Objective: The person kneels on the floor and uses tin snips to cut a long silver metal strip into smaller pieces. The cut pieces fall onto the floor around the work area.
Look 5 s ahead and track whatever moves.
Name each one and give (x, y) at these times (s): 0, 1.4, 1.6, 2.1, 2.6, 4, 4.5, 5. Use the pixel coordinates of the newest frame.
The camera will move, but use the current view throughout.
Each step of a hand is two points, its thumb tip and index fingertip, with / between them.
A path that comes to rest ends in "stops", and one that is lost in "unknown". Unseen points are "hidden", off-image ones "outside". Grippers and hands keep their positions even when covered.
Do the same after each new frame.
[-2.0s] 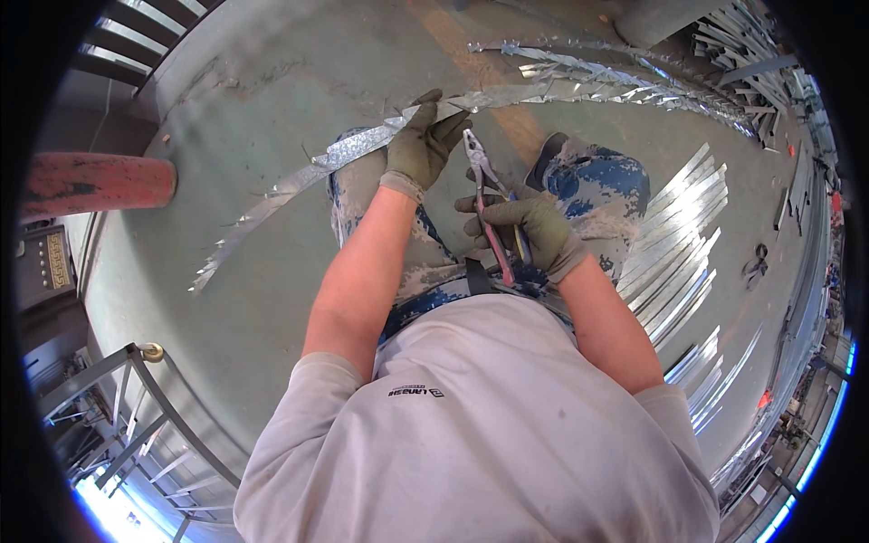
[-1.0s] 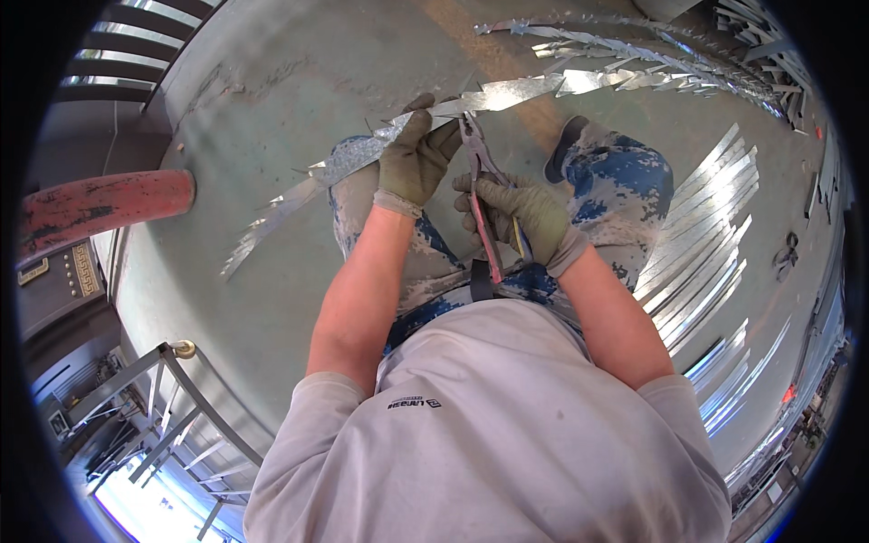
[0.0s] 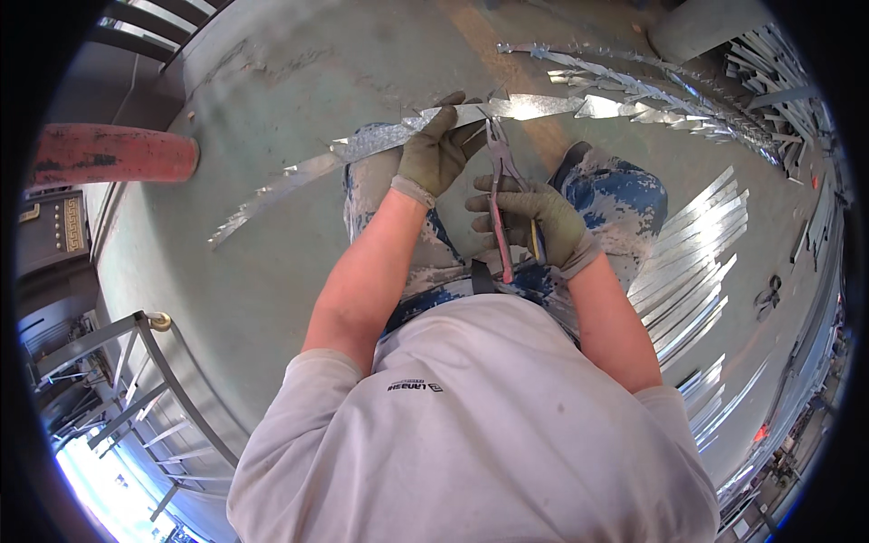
long barbed silver metal strip: (410, 126) (432, 135) (434, 138) (414, 129) (414, 129) (427, 129) (436, 122) (405, 129)
red-handled pliers (snips): (505, 186) (506, 211) (495, 213) (488, 196) (483, 189) (493, 175) (503, 160) (486, 163)
left hand: (447, 110)/(459, 96) (408, 112)/(438, 110) (415, 115)/(450, 125) (424, 104)/(457, 107) (427, 102)/(459, 104) (448, 103)/(472, 112) (460, 100)/(473, 118) (419, 105)/(445, 100)
right hand: (501, 194)/(481, 185) (501, 225)/(490, 212) (489, 229)/(479, 216) (476, 209)/(476, 201) (470, 198)/(472, 193) (485, 200)/(500, 185) (494, 190)/(516, 172) (486, 194)/(501, 168)

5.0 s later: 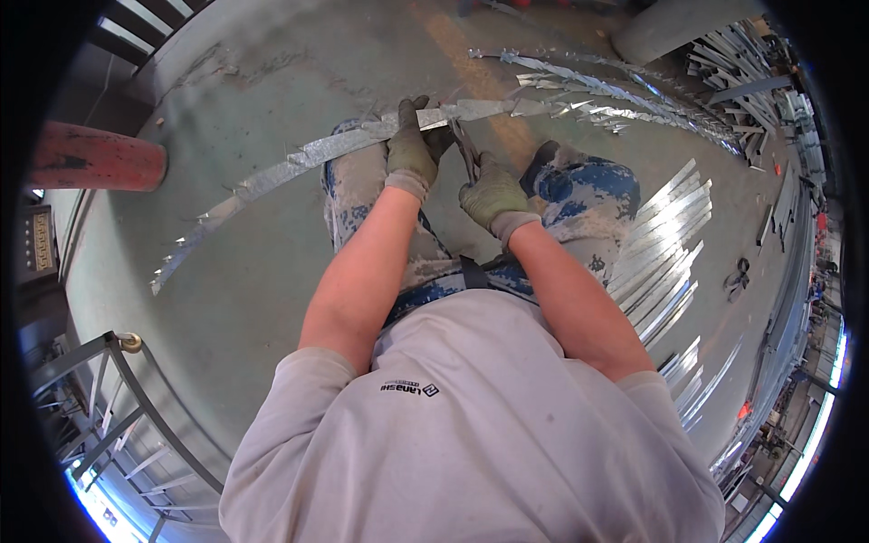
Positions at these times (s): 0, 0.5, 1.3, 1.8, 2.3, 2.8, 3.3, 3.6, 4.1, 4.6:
long barbed silver metal strip: (388, 125) (395, 130) (396, 130) (394, 132) (395, 130) (396, 127) (397, 128) (398, 127) (431, 123) (459, 115)
red-handled pliers (snips): (468, 157) (498, 159) (481, 176) (477, 171) (474, 171) (478, 174) (480, 171) (483, 171) (481, 186) (504, 182)
left hand: (403, 101)/(427, 97) (416, 106)/(438, 108) (416, 108)/(434, 108) (414, 107)/(433, 107) (417, 105)/(441, 105) (414, 106)/(439, 105) (416, 112)/(436, 107) (422, 107)/(442, 103) (405, 115)/(421, 107) (438, 105)/(442, 98)
right hand: (469, 187)/(482, 162) (502, 184)/(509, 160) (473, 189)/(470, 182) (469, 186)/(468, 179) (467, 187)/(464, 182) (473, 184)/(460, 181) (482, 179)/(460, 181) (482, 181)/(462, 179) (477, 181)/(460, 180) (502, 174)/(482, 174)

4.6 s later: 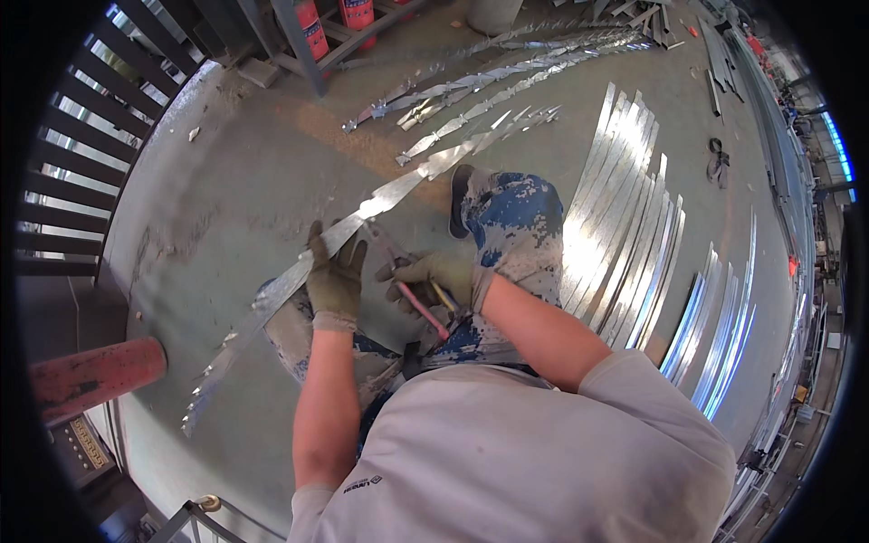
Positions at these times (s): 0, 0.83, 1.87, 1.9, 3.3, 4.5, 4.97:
long barbed silver metal strip: (339, 232) (302, 277) (309, 277) (309, 278) (317, 275) stops
red-handled pliers (snips): (405, 274) (451, 218) (410, 262) (410, 263) (409, 245) (402, 247) (411, 261)
left hand: (314, 240)/(319, 223) (304, 252)/(304, 236) (317, 250)/(317, 230) (317, 250)/(317, 230) (327, 246)/(328, 229) (336, 238)/(355, 233) (333, 239)/(348, 234)
right hand: (397, 272)/(384, 277) (446, 214)/(432, 225) (404, 279)/(404, 269) (404, 279)/(403, 269) (419, 273)/(424, 253) (410, 277)/(418, 249) (412, 281)/(410, 264)

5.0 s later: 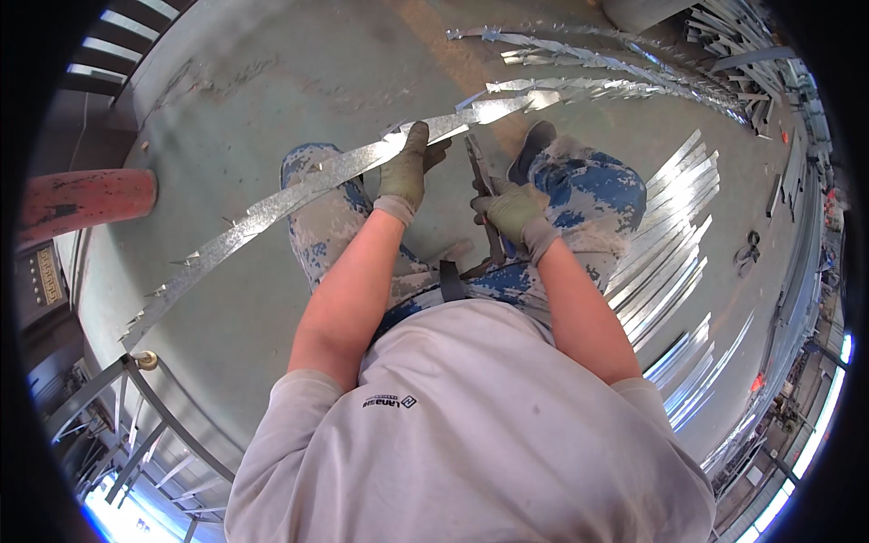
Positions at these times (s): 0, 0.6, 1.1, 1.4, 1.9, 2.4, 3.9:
long barbed silver metal strip: (380, 151) (372, 155) (372, 156) (371, 154) (373, 155) (379, 152) (431, 130)
red-handled pliers (snips): (482, 182) (475, 181) (472, 177) (473, 174) (474, 181) (476, 184) (526, 180)
left hand: (418, 122)/(429, 126) (416, 127)/(428, 130) (412, 128)/(428, 133) (402, 124)/(425, 127) (398, 127)/(429, 119) (402, 129)/(429, 117) (451, 126)/(451, 108)
right hand: (477, 202)/(478, 185) (466, 194)/(461, 186) (467, 186)/(470, 183) (465, 188)/(465, 188) (462, 188)/(461, 195) (468, 185)/(456, 195) (529, 158)/(504, 160)

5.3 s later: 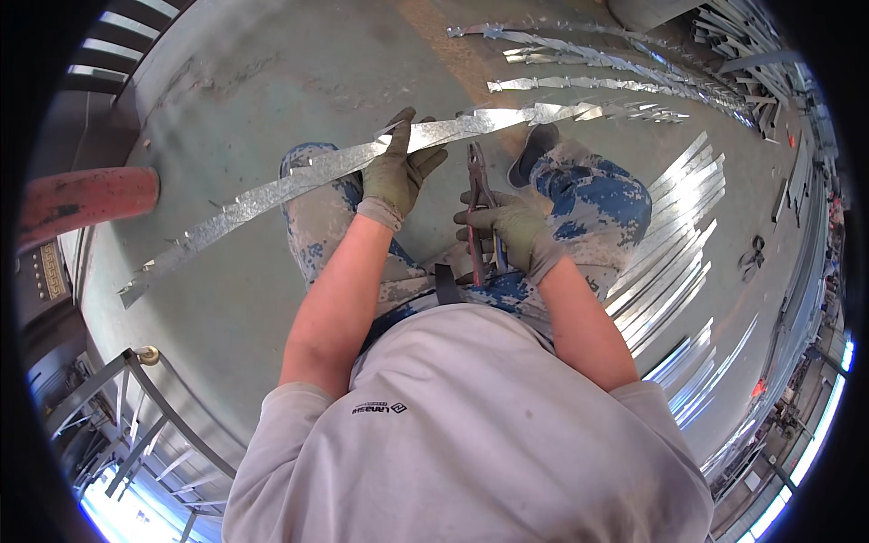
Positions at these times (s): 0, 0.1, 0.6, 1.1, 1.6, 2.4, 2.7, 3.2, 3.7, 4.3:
red-handled pliers (snips): (481, 204) (479, 201) (481, 196) (480, 192) (481, 189) (484, 172) (487, 174) (477, 174) (483, 186) (472, 191)
left hand: (403, 122)/(412, 112) (403, 124)/(411, 114) (402, 124)/(418, 119) (402, 125)/(418, 119) (404, 128)/(416, 120) (411, 127)/(421, 119) (419, 128)/(425, 131) (418, 129)/(426, 134) (415, 129)/(421, 132) (407, 129)/(419, 137)
right hand: (468, 216)/(465, 201) (464, 215)/(464, 198) (466, 213)/(467, 198) (467, 209)/(467, 190) (467, 213)/(466, 183) (479, 208)/(498, 179) (477, 213)/(494, 175) (480, 213)/(498, 180) (482, 215)/(486, 196) (461, 209)/(458, 200)

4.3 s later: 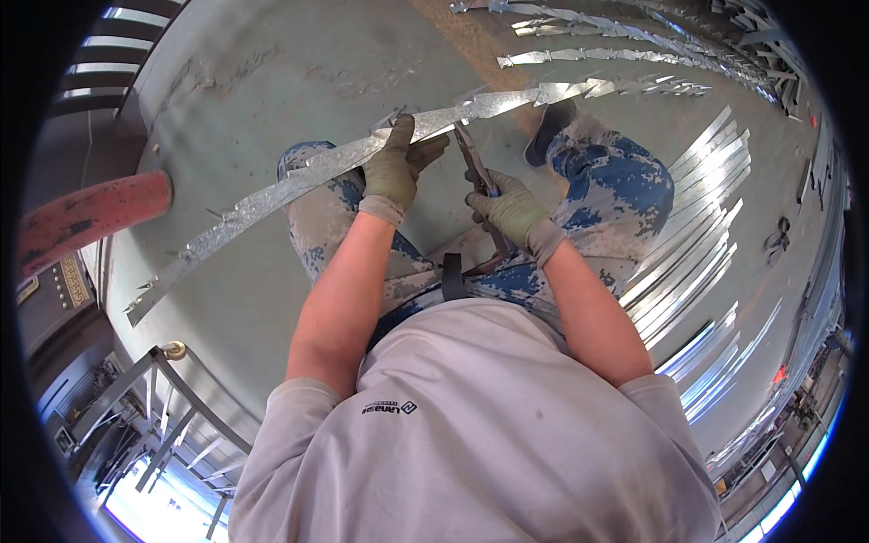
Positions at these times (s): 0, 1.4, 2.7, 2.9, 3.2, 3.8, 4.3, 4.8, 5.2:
long barbed silver metal strip: (372, 145) (371, 149) (466, 110) (485, 97) (452, 99) (403, 118) (405, 121) (385, 132) (389, 130)
red-handled pliers (snips): (481, 178) (482, 185) (513, 192) (547, 164) (556, 155) (497, 181) (489, 176) (491, 175) (493, 170)
left hand: (406, 117)/(421, 123) (400, 122)/(428, 109) (360, 142)/(377, 122) (375, 122)/(393, 102) (373, 107)/(389, 96) (384, 110)/(396, 100) (385, 113)/(397, 103) (404, 115)/(413, 102) (411, 114)/(419, 100)
right hand: (470, 198)/(467, 187) (480, 191)/(460, 190) (511, 187)/(485, 180) (548, 161)/(520, 156) (558, 148)/(530, 138) (484, 191)/(482, 179) (475, 186)/(476, 176) (474, 196)/(477, 166) (483, 197)/(484, 173)

